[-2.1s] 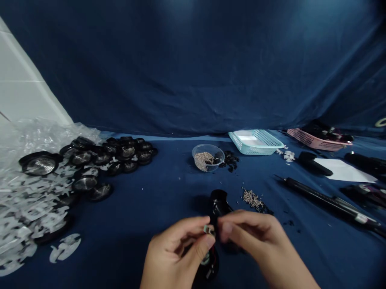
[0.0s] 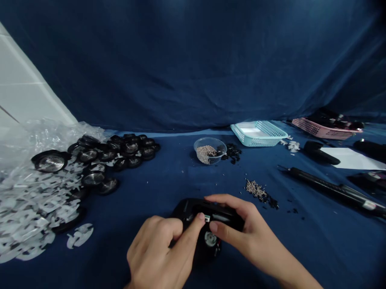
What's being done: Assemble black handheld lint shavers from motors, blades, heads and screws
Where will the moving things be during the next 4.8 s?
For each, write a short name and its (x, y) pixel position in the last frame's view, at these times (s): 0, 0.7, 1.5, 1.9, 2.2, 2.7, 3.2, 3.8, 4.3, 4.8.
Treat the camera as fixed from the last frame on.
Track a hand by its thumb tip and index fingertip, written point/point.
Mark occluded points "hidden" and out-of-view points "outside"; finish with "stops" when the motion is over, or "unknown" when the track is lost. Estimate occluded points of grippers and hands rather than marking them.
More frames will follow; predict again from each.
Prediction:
black shaver housing shell: (212, 212) (211, 213) (206, 214) (203, 213) (203, 215) (203, 217) (209, 217) (207, 216) (210, 222) (212, 224)
left hand: (184, 222)/(201, 217) (186, 222)/(199, 214) (187, 215)/(197, 215) (193, 218)/(192, 208) (196, 219)/(204, 205) (196, 221)/(203, 210) (193, 225)/(203, 213) (189, 223)/(200, 215) (194, 226)/(205, 219) (196, 231)/(207, 228)
right hand: (212, 225)/(206, 201) (212, 226)/(204, 204) (210, 227)/(202, 206) (210, 226)/(203, 209) (211, 224)/(201, 209) (212, 224)/(203, 221) (212, 222)/(200, 216) (211, 222)/(200, 210) stops

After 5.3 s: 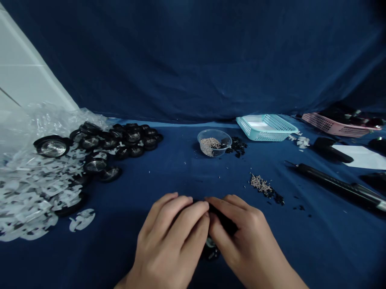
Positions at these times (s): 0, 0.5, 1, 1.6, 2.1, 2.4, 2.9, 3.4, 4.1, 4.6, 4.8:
black shaver housing shell: (215, 214) (206, 211) (209, 215) (207, 213) (204, 217) (202, 216) (209, 223) (211, 219) (206, 228) stops
small switch wired to a motor: hidden (205, 216) (207, 219) (206, 215) (204, 218) (201, 216) (199, 218) (196, 221) (195, 217) stops
left hand: (196, 221)/(210, 218) (195, 212)/(207, 203) (194, 222)/(209, 207) (197, 215)/(209, 210) (195, 216)/(206, 210) (190, 216)/(202, 209) unknown
right hand: (214, 217)/(201, 202) (220, 220)/(204, 205) (221, 221)/(209, 219) (217, 220)/(205, 217) (209, 227)/(206, 225) (209, 223)/(203, 217) (216, 226)/(209, 213) (219, 222)/(209, 208) (212, 208)/(208, 203) (211, 205)/(209, 206) (210, 206)/(208, 205)

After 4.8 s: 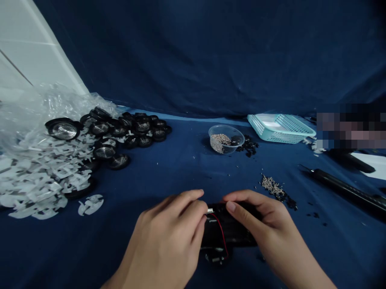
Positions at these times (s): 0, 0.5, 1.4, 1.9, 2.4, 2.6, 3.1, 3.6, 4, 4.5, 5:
black shaver housing shell: (221, 225) (219, 224) (227, 214) (222, 205) (227, 212) (237, 218) (227, 216) (222, 228) (217, 226) (215, 228) (215, 229)
small switch wired to a motor: (210, 211) hidden hidden hidden hidden hidden (216, 216) (212, 222) (207, 222) stops
left hand: (199, 213)/(207, 214) (200, 212)/(207, 219) (202, 212)/(214, 203) (195, 198)/(213, 197) (201, 202)/(225, 196) (215, 214)/(226, 210) (200, 223)/(221, 221) (197, 221)/(217, 218) (194, 215)/(210, 219) (197, 217)/(209, 218) (194, 218)/(207, 216)
right hand: (226, 203)/(222, 202) (226, 206)/(218, 203) (233, 204)/(218, 197) (232, 200)/(216, 188) (243, 199)/(230, 188) (240, 196)/(229, 189) (235, 197)/(226, 193) (228, 208)/(217, 203) (226, 208)/(214, 201) (222, 210)/(210, 202) (222, 212)/(210, 205)

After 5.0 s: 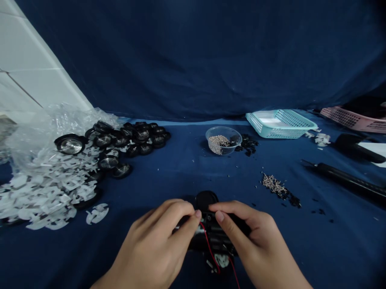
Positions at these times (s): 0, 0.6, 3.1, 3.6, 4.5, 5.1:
black shaver housing shell: (210, 231) (210, 235) hidden (202, 243) (210, 230) (199, 216)
small switch wired to a motor: (201, 227) (199, 228) hidden hidden (217, 210) (209, 204)
right hand: (217, 214)/(206, 208) (211, 235)/(200, 216) unknown

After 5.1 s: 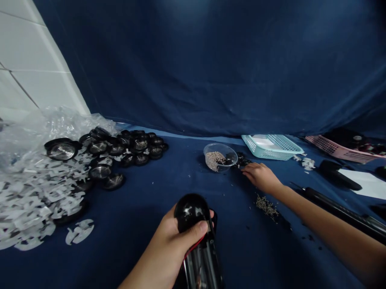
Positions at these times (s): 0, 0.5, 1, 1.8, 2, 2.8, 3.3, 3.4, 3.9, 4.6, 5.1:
black shaver housing shell: (198, 241) (197, 242) (198, 229) (198, 247) (197, 247) (198, 247) (197, 246) (198, 247) (199, 249) stops
small black switch button: hidden hidden (241, 210) (216, 233) (214, 234) (222, 235) (216, 226) (216, 225) (216, 227) stops
right hand: (243, 174)/(242, 171) (246, 177)/(243, 175) (236, 216)/(238, 211) (216, 244)/(213, 226) (218, 248)/(210, 230) (225, 239)/(223, 238) (215, 237)/(214, 225) (216, 235)/(212, 221) (215, 234)/(212, 230) (218, 234)/(215, 225) (219, 238)/(219, 226)

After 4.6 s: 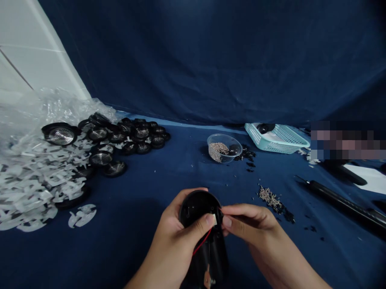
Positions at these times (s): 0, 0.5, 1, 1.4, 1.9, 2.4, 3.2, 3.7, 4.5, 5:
small switch wired to a motor: (214, 219) (216, 220) (218, 225) (214, 228) hidden hidden (214, 227) (213, 226) hidden hidden
left hand: (217, 209)/(208, 194) (217, 211)/(205, 192) (222, 217)/(212, 197) (219, 217)/(215, 200) (221, 220)/(210, 197) (219, 218)/(212, 199) (219, 215)/(211, 198) (220, 219)/(214, 200) (223, 215)/(210, 197) (223, 223)/(208, 203)
right hand: (223, 220)/(220, 212) (224, 225)/(224, 213) (225, 231)/(225, 222) (221, 234)/(222, 224) (222, 229)/(222, 225) (223, 229)/(220, 237) (220, 225)/(217, 237) (222, 226)/(216, 235) (224, 224)/(218, 236) (228, 232)/(221, 243)

